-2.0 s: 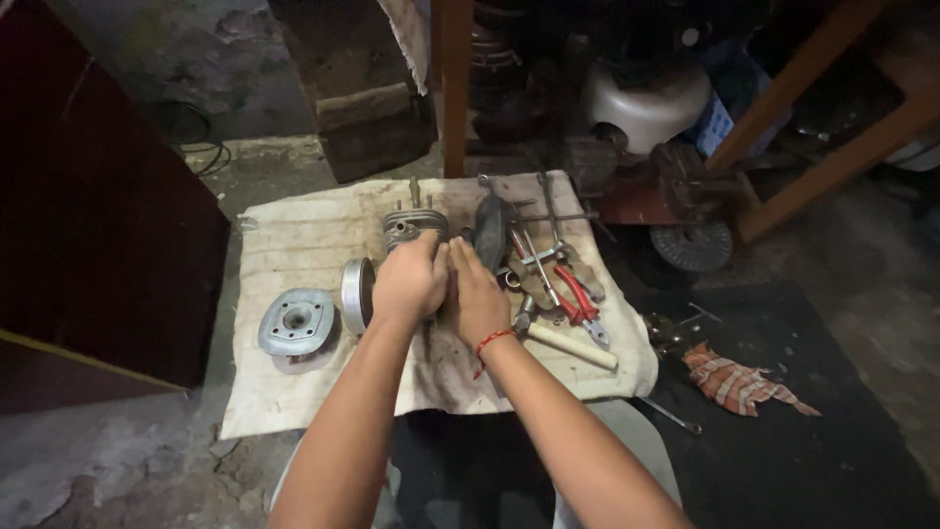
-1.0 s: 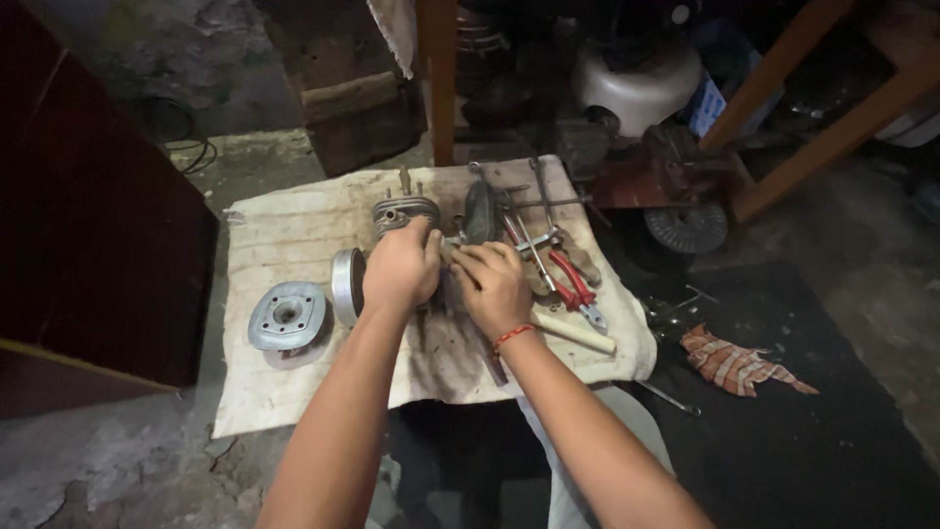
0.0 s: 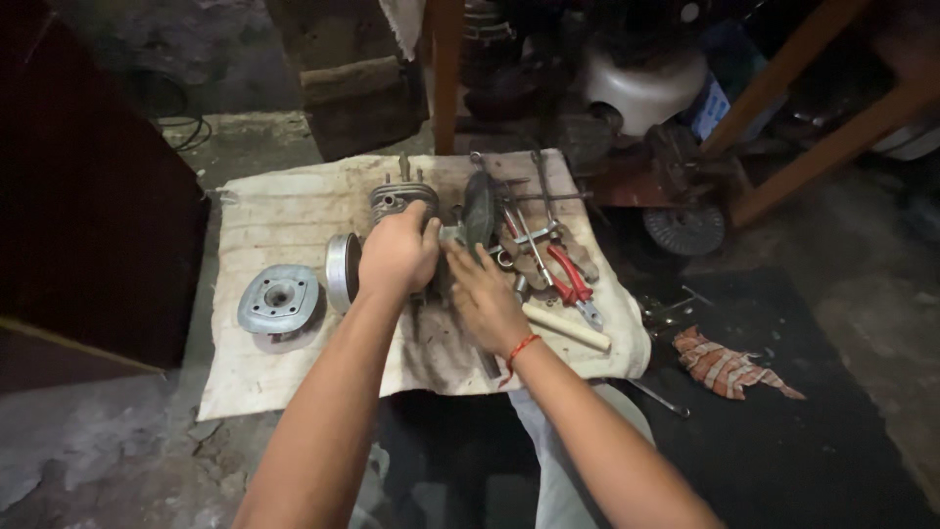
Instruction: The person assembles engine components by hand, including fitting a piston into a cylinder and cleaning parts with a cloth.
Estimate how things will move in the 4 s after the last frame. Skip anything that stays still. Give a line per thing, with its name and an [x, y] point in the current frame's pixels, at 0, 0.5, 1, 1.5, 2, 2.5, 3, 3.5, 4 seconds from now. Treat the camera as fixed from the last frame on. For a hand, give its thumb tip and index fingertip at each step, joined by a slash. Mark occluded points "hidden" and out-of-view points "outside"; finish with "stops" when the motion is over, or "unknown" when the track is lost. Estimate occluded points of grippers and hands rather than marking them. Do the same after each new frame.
orange and white striped rag: [728, 367] [728, 367] [728, 367] [728, 367] [728, 367] [743, 396] [438, 204] [464, 253] [463, 256]
small engine with finned cylinder: [402, 247] [402, 245] [403, 249] [397, 250] [379, 272] [371, 270] [392, 243] stops
left hand: [434, 218]/[423, 217] [435, 217]/[424, 217] [437, 238]/[425, 220] [437, 253]/[426, 234] [423, 297]/[402, 259] [415, 292]/[398, 260] [434, 242]/[424, 228] [433, 235]/[415, 215] [430, 238]/[413, 219]
right hand: [454, 284]/[447, 250] [445, 228]/[434, 211] [447, 249]/[441, 237] [574, 301]/[565, 287] [758, 391]/[758, 384] [759, 390]/[775, 381] [435, 199]/[433, 186] [441, 231]/[446, 212] [441, 256]/[452, 238]

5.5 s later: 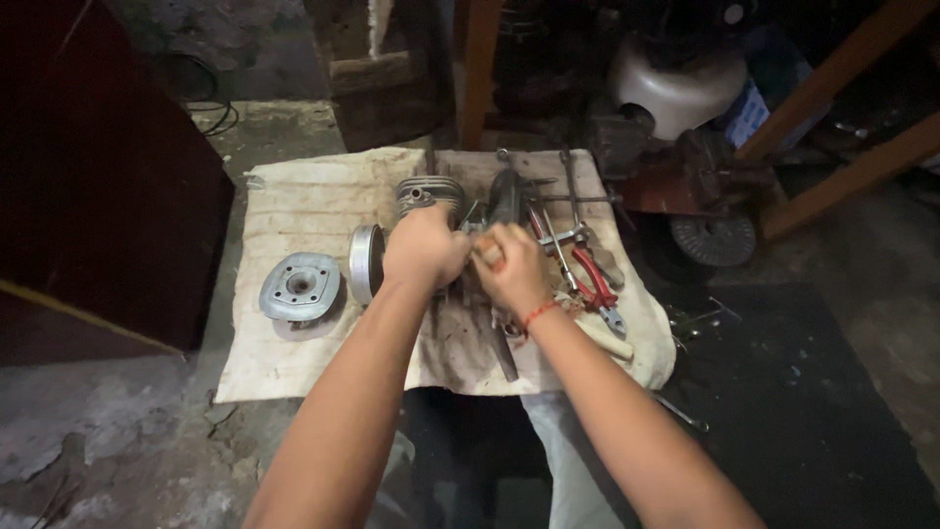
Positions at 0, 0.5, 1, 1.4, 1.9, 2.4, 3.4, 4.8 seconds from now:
orange and white striped rag: [492, 257] [536, 281] [506, 254] [497, 253] [578, 213] [434, 176] [485, 256] [468, 187]
left hand: [460, 234]/[451, 220] [453, 235]/[454, 212] [460, 219]/[444, 208] [462, 227]/[444, 210] [457, 245]/[457, 229] [452, 235]/[450, 223] [458, 240]/[452, 230] [471, 212]/[457, 212]
right hand: [475, 254]/[488, 244] [556, 217]/[555, 218] [475, 230]/[470, 205] [474, 224]/[472, 210] [630, 144]/[583, 141] [453, 211]/[434, 189] [469, 206]/[469, 200] [502, 179]/[496, 185]

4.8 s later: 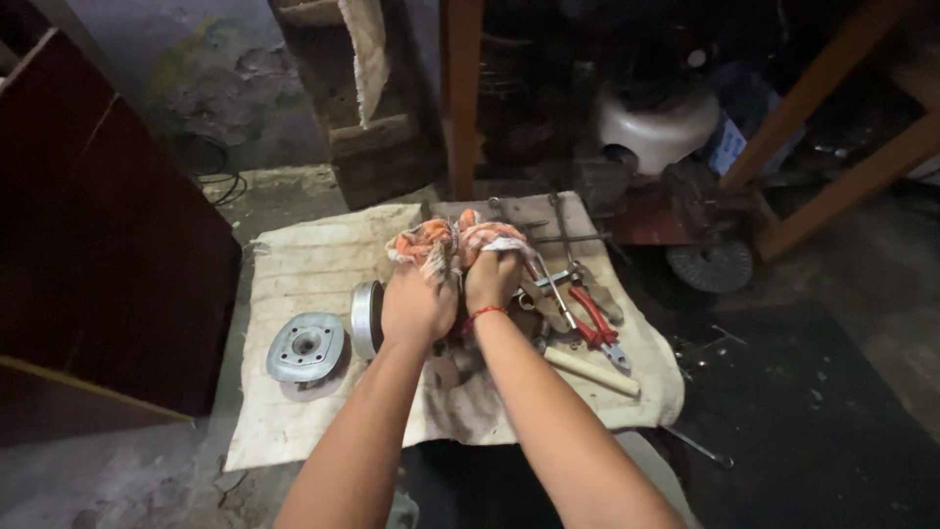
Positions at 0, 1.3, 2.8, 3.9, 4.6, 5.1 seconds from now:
orange and white striped rag: [452, 242] [399, 260] [440, 216] [425, 186] [361, 113] [388, 263]
left hand: [453, 267]/[441, 268] [436, 293]/[422, 297] [446, 217]/[434, 209] [401, 175]/[401, 174] [363, 120]/[358, 121] [389, 275]/[369, 274]
right hand: [484, 232]/[480, 238] [460, 243]/[464, 238] [458, 244]/[460, 243] [452, 242]/[453, 242] [448, 243]/[450, 242] [445, 253]/[468, 236]

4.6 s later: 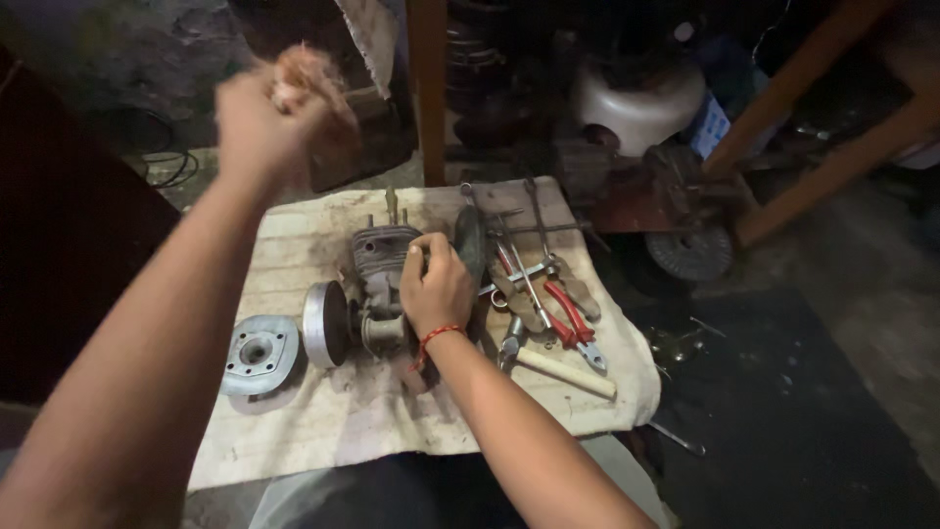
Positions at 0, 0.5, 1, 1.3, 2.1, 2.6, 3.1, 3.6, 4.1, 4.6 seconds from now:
orange and white striped rag: [311, 96] [353, 265] [347, 293] [347, 295] [335, 311] [343, 266] [333, 305] [343, 342] [367, 268] [373, 269]
small engine with finned cylinder: [386, 292] [392, 297] [393, 316] [396, 319] [393, 323] [397, 269] [385, 290] [383, 307] [387, 306] [388, 319]
left hand: [314, 105]/[308, 106] [353, 279]/[331, 277] [347, 318]/[318, 291] [345, 312]/[308, 298] [340, 348]/[302, 314] [334, 287]/[311, 258] [337, 329]/[313, 301] [339, 325]/[338, 344] [378, 255]/[362, 245] [398, 285]/[375, 265]
right hand: [416, 246]/[418, 244] [413, 255]/[441, 235] [426, 286]/[435, 273] [436, 299]/[445, 276] [476, 301]/[452, 284] [478, 276]/[459, 243] [432, 260]/[440, 268] [435, 272]/[433, 270] [437, 267]/[435, 263] [438, 276]/[435, 274]

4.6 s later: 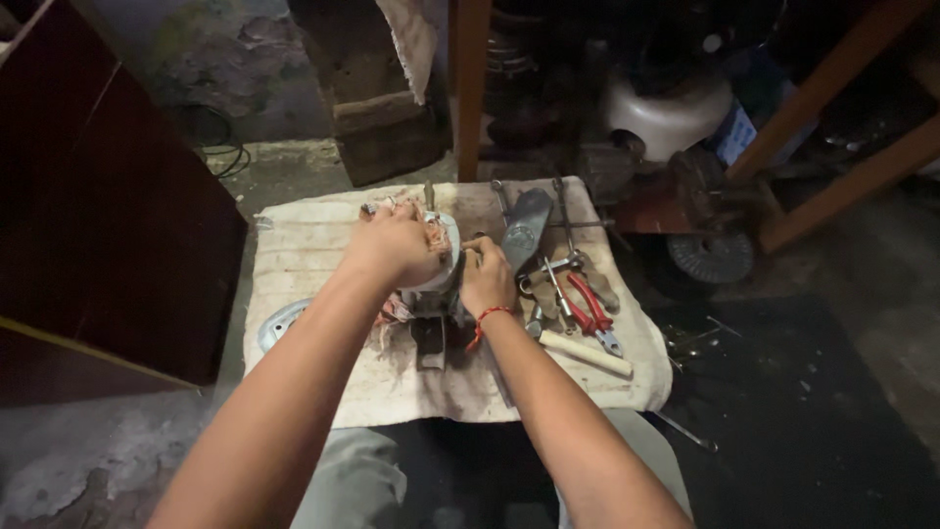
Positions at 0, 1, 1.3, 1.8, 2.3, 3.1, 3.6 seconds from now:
orange and white striped rag: [416, 235] [422, 231] [414, 229] [274, 102] [366, 282] [437, 136] [424, 260]
left hand: [438, 250]/[417, 233] [432, 256]/[426, 228] [421, 265]/[417, 250] [261, 44]/[256, 45] [346, 236]/[370, 214] [409, 107]/[402, 64] [425, 262]/[422, 246]
right hand: [471, 248]/[468, 247] [473, 302]/[471, 256] [478, 300]/[479, 277] [477, 288]/[477, 275] [476, 289]/[474, 271] [420, 189]/[423, 167] [439, 258]/[430, 223]

